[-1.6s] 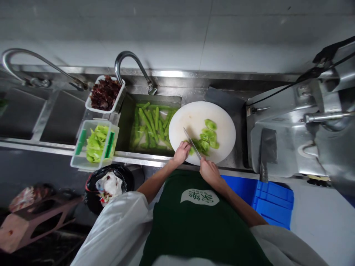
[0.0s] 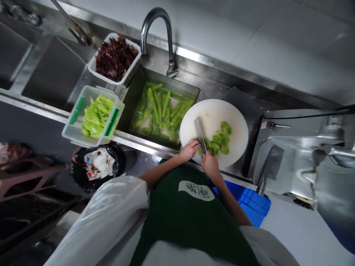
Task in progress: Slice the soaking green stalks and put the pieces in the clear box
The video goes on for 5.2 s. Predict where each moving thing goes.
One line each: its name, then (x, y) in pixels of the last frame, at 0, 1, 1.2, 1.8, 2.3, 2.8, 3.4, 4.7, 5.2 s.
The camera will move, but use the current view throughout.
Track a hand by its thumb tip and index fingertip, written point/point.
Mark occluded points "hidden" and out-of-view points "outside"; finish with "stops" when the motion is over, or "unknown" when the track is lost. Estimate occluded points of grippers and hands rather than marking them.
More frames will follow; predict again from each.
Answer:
steel cleaver: (200, 136) (199, 136) (199, 138) (198, 134) (198, 135) (196, 134) (196, 133) (194, 147) (207, 139)
green stalk chunk: (226, 128) (226, 128) (226, 128) (226, 128) (226, 128) (226, 128) (226, 128) (224, 127) (186, 122)
left hand: (199, 147)/(202, 147) (197, 148)/(200, 147) (197, 147)/(200, 147) (195, 148)/(198, 147) (194, 148)/(197, 147) (193, 149)/(197, 148) (192, 149)/(196, 149) (218, 128)/(228, 131) (193, 119)/(187, 118)
right hand: (206, 157)/(205, 157) (204, 156)/(204, 156) (203, 157)/(203, 157) (201, 156)/(201, 156) (201, 155)/(201, 156) (200, 155)/(200, 155) (199, 153)/(199, 153) (199, 161)/(198, 162) (209, 157)/(209, 158)

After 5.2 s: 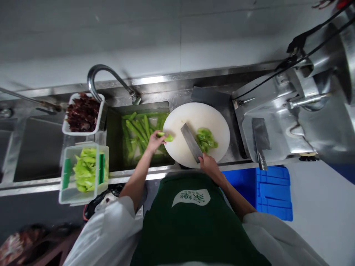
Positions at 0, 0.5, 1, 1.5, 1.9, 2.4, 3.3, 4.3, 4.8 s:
steel cleaver: (191, 143) (184, 141) (184, 141) (185, 142) (184, 142) (183, 143) (181, 141) stops
green stalk chunk: (166, 137) (186, 152) (188, 152) (188, 153) (187, 153) stops
left hand: (170, 132)/(165, 133) (184, 151)/(184, 160) (188, 154)/(190, 154) (187, 153)/(191, 154) (188, 154)/(191, 153) (187, 154)/(189, 154) (185, 155)/(188, 153) stops
right hand: (200, 158)/(201, 159) (194, 156)/(196, 156) (195, 159)/(195, 157) (194, 158)/(195, 158) (194, 159)/(195, 159) (193, 160)/(195, 160) (192, 160)/(193, 160) stops

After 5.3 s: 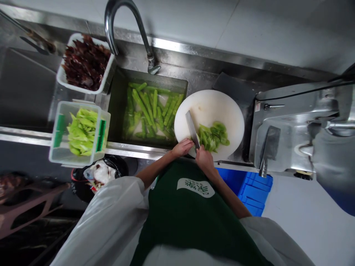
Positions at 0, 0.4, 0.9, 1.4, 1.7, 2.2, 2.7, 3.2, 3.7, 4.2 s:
steel cleaver: (192, 130) (192, 131) (191, 131) (190, 131) (192, 127) (191, 140) (197, 135) (202, 135) (197, 135) (197, 132)
green stalk chunk: (220, 126) (220, 126) (220, 126) (220, 126) (220, 126) (221, 117) (174, 120) (175, 134) (195, 144) (195, 144)
left hand: (192, 147)/(195, 147) (192, 147)/(195, 147) (190, 148)/(194, 147) (191, 148)/(194, 148) (208, 127)/(212, 125) (218, 121)/(223, 117) (178, 120)/(175, 116) (180, 134)/(178, 130) (195, 143)/(196, 144) (195, 143)/(197, 142)
right hand: (198, 151)/(199, 151) (199, 152)/(199, 152) (198, 151)/(198, 151) (198, 149)/(198, 150) (200, 150)/(200, 150) (199, 156)/(199, 156) (204, 152)/(203, 153) (207, 153)/(208, 154) (206, 155)/(205, 155) (203, 151)/(203, 151)

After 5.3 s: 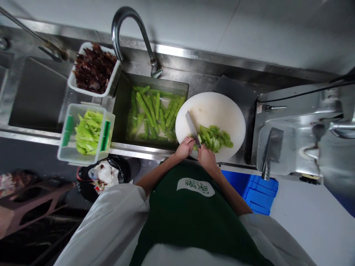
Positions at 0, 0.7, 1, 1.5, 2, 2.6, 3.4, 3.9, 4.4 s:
left hand: (195, 144)/(197, 143) (193, 144)/(196, 144) (192, 144)/(195, 144) (191, 144)/(195, 144) (191, 145)/(195, 143) (190, 145)/(194, 144) stops

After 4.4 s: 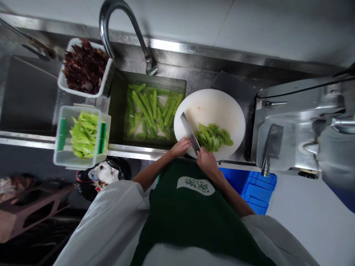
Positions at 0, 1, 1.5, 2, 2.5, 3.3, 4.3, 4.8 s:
steel cleaver: (190, 133) (185, 138) (206, 135) (197, 131) (196, 129) (192, 127) (189, 125) (192, 128)
green stalk chunk: (225, 134) (227, 132) (189, 113) (193, 139) stops
left hand: (188, 146)/(193, 145) (225, 134)/(228, 133) (195, 117)/(192, 109) (193, 137)/(194, 136) (194, 138)/(196, 138) (193, 139)/(196, 138) (191, 140)/(194, 140) (191, 140)/(193, 139)
right hand: (198, 152)/(198, 152) (197, 158)/(197, 157) (212, 153)/(212, 153) (205, 150)/(204, 150) (203, 150)/(203, 150) (201, 148)/(201, 148) (198, 148)/(198, 146) (198, 148)/(198, 147)

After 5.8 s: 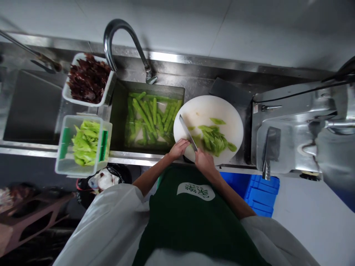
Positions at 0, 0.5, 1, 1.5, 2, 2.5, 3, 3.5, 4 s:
steel cleaver: (188, 133) (187, 133) (188, 133) (190, 131) (179, 139) (197, 139) (199, 137) (193, 138) (189, 132)
green stalk chunk: (232, 147) (232, 147) (232, 147) (232, 147) (230, 145) (180, 124) (184, 137) (190, 145) (190, 144)
left hand: (187, 146)/(192, 144) (187, 146)/(191, 145) (186, 147)/(191, 146) (189, 146)/(192, 145) (232, 148)/(237, 148) (189, 127)/(184, 122) (191, 136)/(186, 135) (192, 143)/(193, 145) (191, 144)/(194, 144)
right hand: (196, 153)/(196, 153) (196, 153)/(195, 153) (197, 153)/(197, 154) (197, 149)/(197, 150) (196, 162)/(192, 161) (205, 157)/(203, 157) (205, 153)/(204, 154) (202, 157)/(201, 156) (199, 154)/(198, 153)

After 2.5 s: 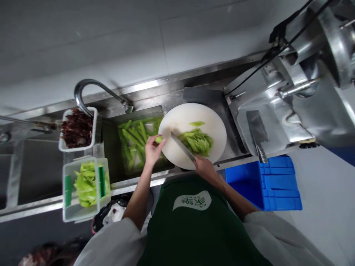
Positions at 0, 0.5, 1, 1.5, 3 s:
steel cleaver: (183, 147) (184, 145) (179, 147) (174, 143) (173, 144)
green stalk chunk: (159, 140) (170, 149) (178, 155) stops
left hand: (165, 140)/(162, 137) (175, 147)/(172, 147) (178, 152)/(181, 154) (178, 153)/(182, 153) (177, 156)/(181, 154)
right hand: (194, 161)/(194, 162) (194, 158)/(195, 158) (192, 162)/(192, 161) (188, 160)/(189, 159) (185, 160)/(187, 159)

